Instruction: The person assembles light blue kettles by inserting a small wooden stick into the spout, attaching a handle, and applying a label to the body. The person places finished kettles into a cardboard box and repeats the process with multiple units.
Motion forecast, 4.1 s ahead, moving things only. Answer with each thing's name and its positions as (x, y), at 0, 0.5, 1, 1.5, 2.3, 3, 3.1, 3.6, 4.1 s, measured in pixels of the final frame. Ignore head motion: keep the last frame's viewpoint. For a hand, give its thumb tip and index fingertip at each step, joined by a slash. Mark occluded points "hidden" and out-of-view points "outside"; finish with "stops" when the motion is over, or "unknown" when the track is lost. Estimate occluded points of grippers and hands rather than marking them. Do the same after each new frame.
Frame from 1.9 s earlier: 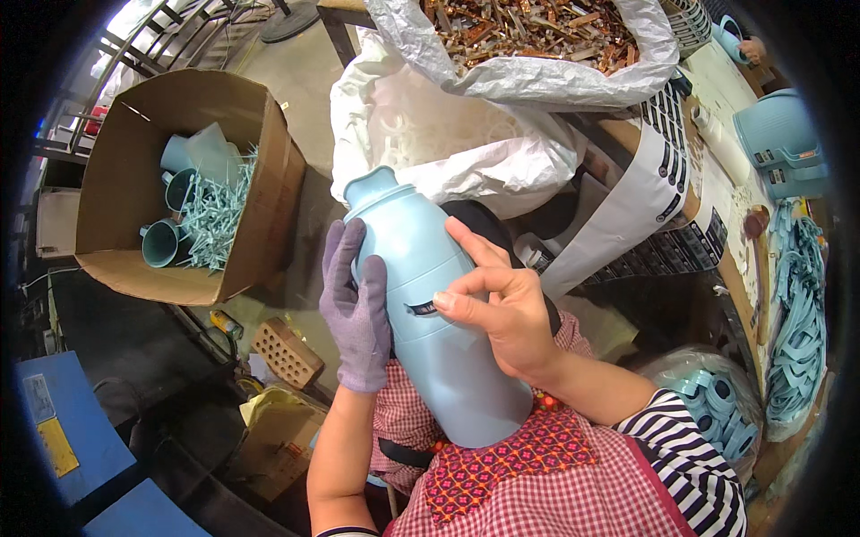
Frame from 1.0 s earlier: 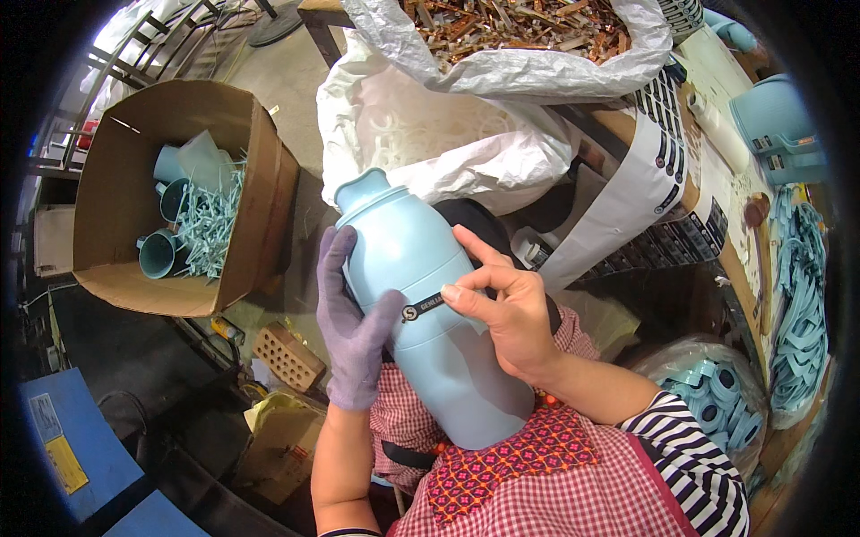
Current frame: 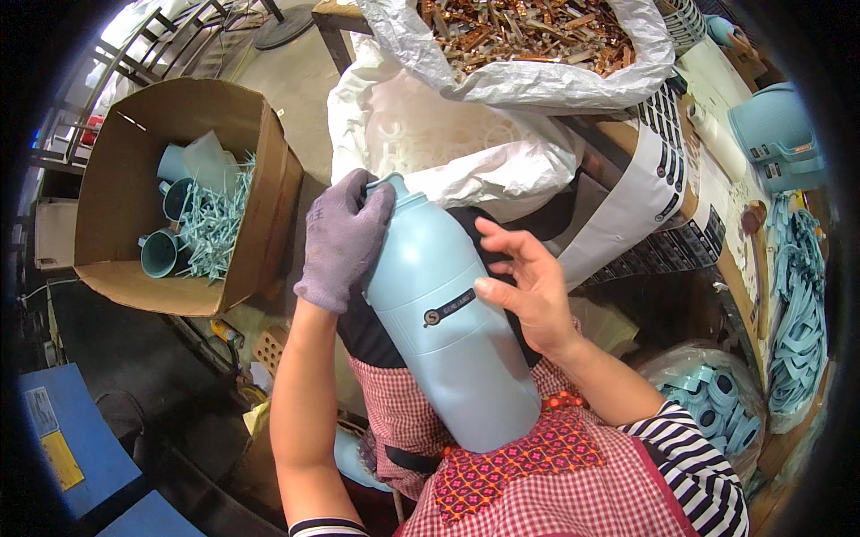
light blue kettle body: (443, 317) (447, 314) (458, 315) (438, 330) (424, 337) (437, 315) (435, 318) (440, 309) (444, 329)
narrow black logo sticker: (450, 307) (453, 305) (471, 300) (431, 318) hidden hidden hidden hidden hidden
rectangular barcode label: hidden hidden hidden hidden hidden (707, 224) (709, 252) (507, 411) (499, 423)
left hand: (386, 190)/(374, 197) (380, 188)/(379, 184) (399, 177)/(385, 180) (352, 203)/(354, 211) (291, 231)/(302, 204) (353, 192)/(361, 198) (357, 204)/(360, 197) (380, 179)/(384, 188) (365, 182)/(377, 191)
right hand: (478, 284)/(482, 246) (452, 317)/(461, 221) (473, 293)/(480, 199) (562, 280)/(567, 254) (602, 318)/(601, 297) (706, 218)/(709, 217) (683, 242)/(688, 240) (504, 400)/(503, 387) (489, 405)/(509, 324)

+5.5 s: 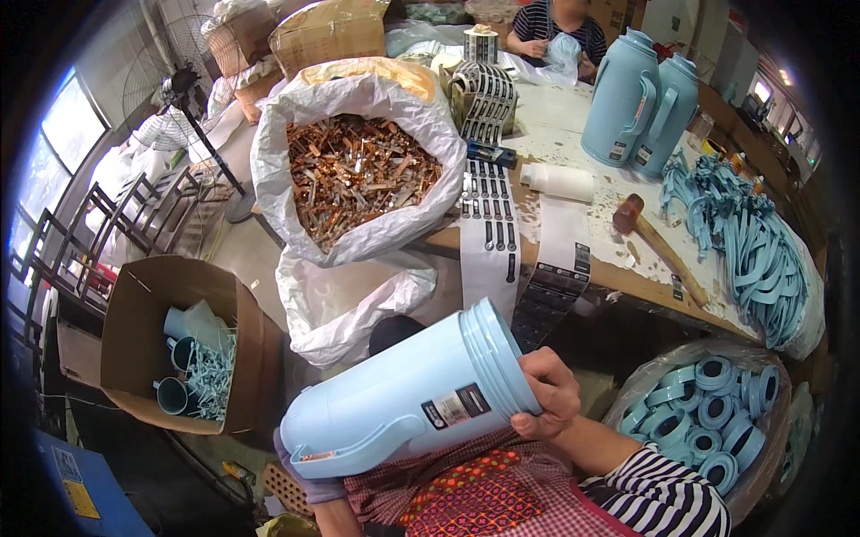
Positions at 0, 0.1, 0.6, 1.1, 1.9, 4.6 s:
light blue kettle body: (396, 400) (391, 406) (362, 375) (382, 413) (622, 104) (622, 104)
light blue threaded base cap: (500, 357) (503, 350) (507, 306) hidden hidden hidden
left hand: (274, 433)/(294, 410) (260, 437)/(276, 413) (251, 424)/(246, 397) (273, 433)/(249, 399) (246, 384)/(245, 334) outside
right hand: (506, 414)/(508, 373) (508, 385)/(507, 352) (515, 323)/(506, 303) (520, 296)/(515, 301) (629, 201)/(620, 186) unknown

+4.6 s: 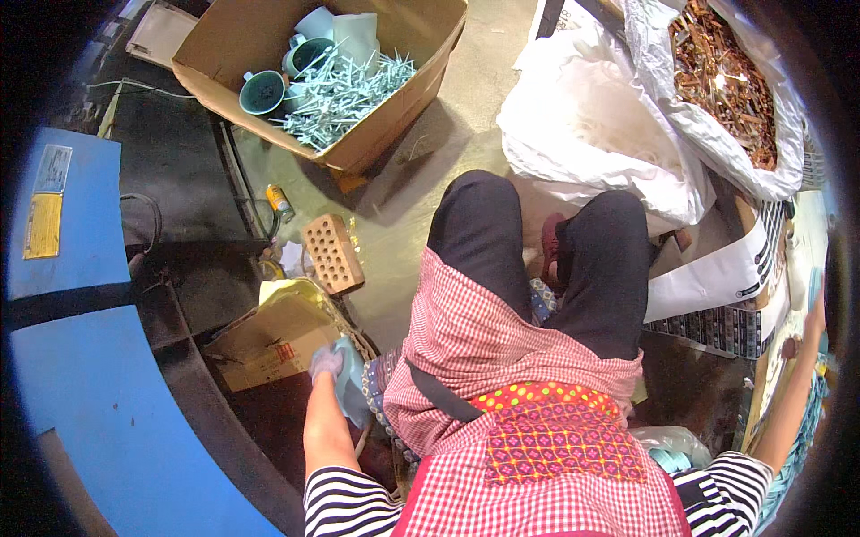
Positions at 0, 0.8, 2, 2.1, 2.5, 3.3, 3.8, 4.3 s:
light blue kettle body: (352, 383) (423, 267) (340, 326) (271, 228) (204, 58) (695, 382) (596, 358) (585, 310)
white sealing ring: hidden hidden hidden (602, 119) (692, 154) hidden hidden hidden
left hand: (336, 352)/(326, 350) (247, 380)/(223, 366) (149, 319)/(129, 296) (91, 261)/(101, 228) (225, 322)/(55, 135) (649, 462)/(681, 408) (475, 417)/(477, 270) (547, 387)/(576, 327)

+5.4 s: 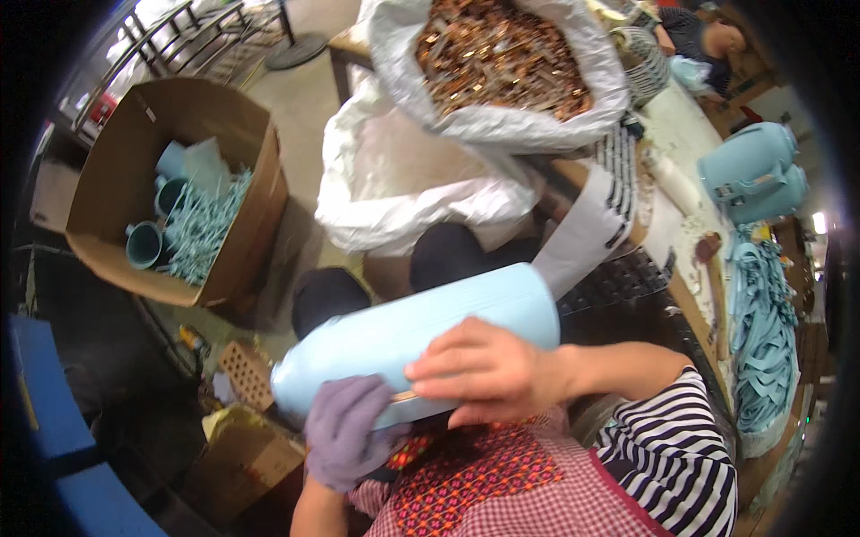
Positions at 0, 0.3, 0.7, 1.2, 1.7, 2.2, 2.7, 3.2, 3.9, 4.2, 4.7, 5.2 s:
light blue kettle body: (417, 346) (424, 407) (431, 392) (440, 394) (432, 395) (466, 394) (625, 299) (618, 297) (390, 329) (400, 342) (409, 320) (408, 317)
narrow black logo sticker: hidden hidden hidden hidden hidden hidden (612, 193) (612, 193) (612, 193) (602, 189) (416, 311) (399, 308)
small copper trim strip: hidden hidden (476, 142) (394, 305) (395, 342) (429, 349) (649, 236) (638, 231) hidden hidden hidden hidden
wooden-handled mallet: (712, 275) (712, 275) (712, 275) (712, 275) (712, 275) (712, 275) (710, 264) (685, 221) (709, 270) stops
left hand: (402, 419)/(379, 387) (400, 368)/(390, 348) (388, 359)/(391, 328) (396, 345)/(392, 320) (374, 334)/(389, 313) (399, 365)/(404, 321) (557, 199)/(549, 207) (547, 200)/(534, 207) (307, 217)/(306, 227) (362, 209)/(349, 239) (361, 270)/(350, 240) (383, 293)/(356, 243)
right hand: (453, 392)/(431, 362) (541, 80)/(541, 72) (473, 157)/(476, 148) (382, 321)/(377, 302) (423, 342)/(425, 333) (457, 347)/(461, 334) (703, 261)/(716, 240) (662, 243)/(662, 207) (625, 202)/(625, 191) (598, 180)/(603, 174) (437, 306)/(437, 305) (412, 301)/(418, 306)

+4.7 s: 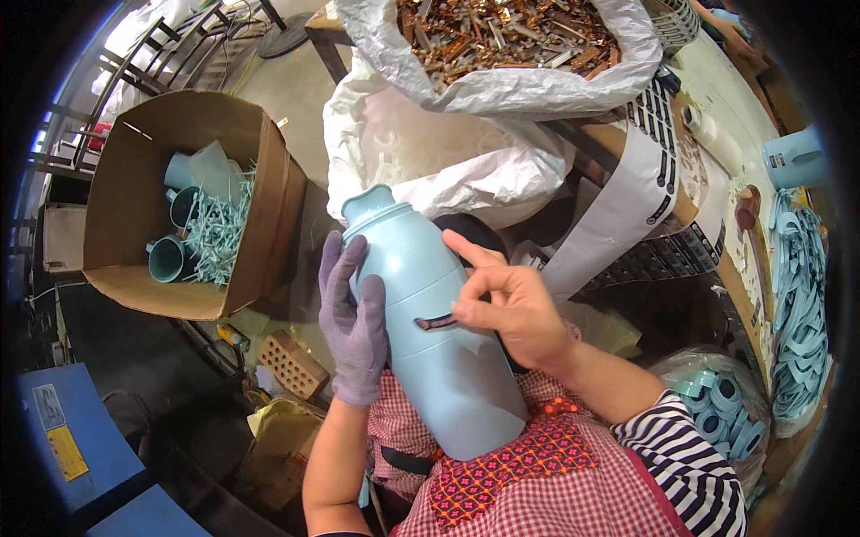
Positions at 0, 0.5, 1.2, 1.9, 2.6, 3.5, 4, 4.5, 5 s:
light blue kettle body: (433, 326) (429, 322) (464, 340) (436, 329) (438, 324) (349, 288) (541, 347) (480, 346) (444, 363)
narrow black logo sticker: (437, 322) (420, 316) (428, 328) hidden hidden hidden hidden hidden hidden
rectangular barcode label: hidden hidden hidden (715, 230) (496, 413) (378, 330) (559, 361) hidden hidden
light blue threaded base cap: hidden hidden hidden hidden hidden (670, 419) (655, 321) (617, 291) hidden
small copper trim strip: hidden hidden hidden hidden hidden (239, 324) (390, 410) hidden hidden
left hand: (375, 275)/(360, 242) (401, 300)/(366, 245) (395, 205)/(366, 200) (349, 202)/(358, 202) (379, 190)/(365, 203) (220, 265)/(232, 246) (304, 327)/(325, 293) (269, 340)/(294, 301) (246, 369)/(224, 331)
right hand: (460, 312)/(461, 308) (434, 306)/(441, 308) (437, 310)/(464, 225) (709, 227)/(713, 229) (487, 407)/(495, 397) (677, 415)/(683, 427) (642, 400)/(667, 336) (632, 288)/(608, 283) (663, 269)/(658, 277)

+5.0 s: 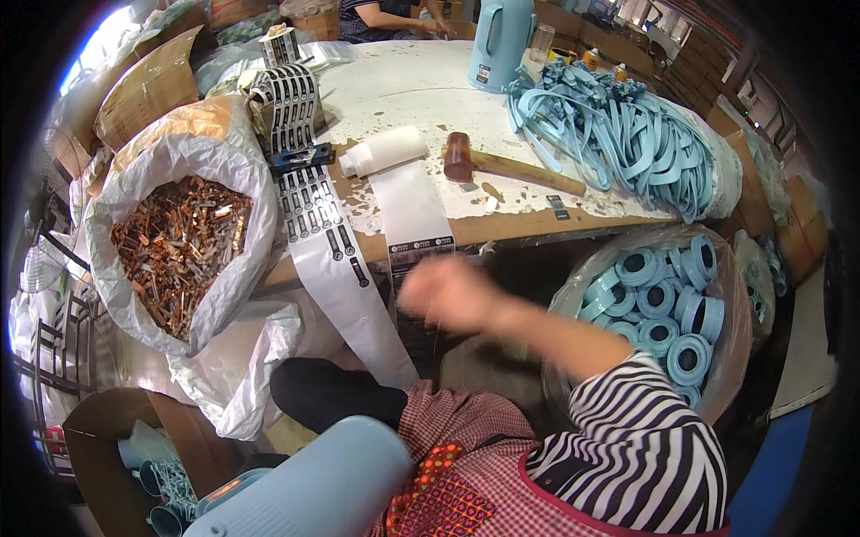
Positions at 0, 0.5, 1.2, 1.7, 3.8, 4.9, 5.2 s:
light blue kettle body: (312, 486) (302, 502) outside (301, 517) hidden (321, 55) (321, 55)
light blue curved carry handle: hidden (548, 126) (63, 389) (206, 432) hidden hidden hidden
light blue curved carry handle: hidden (530, 178) (509, 182) stops
left hand: outside/(193, 529) outside/(258, 536) (143, 479)/(155, 466) (255, 505)/(270, 507) outside outside unknown
right hand: (416, 295)/(424, 302) (548, 139)/(558, 154) (222, 420)/(218, 358) (257, 429)/(284, 449) unknown

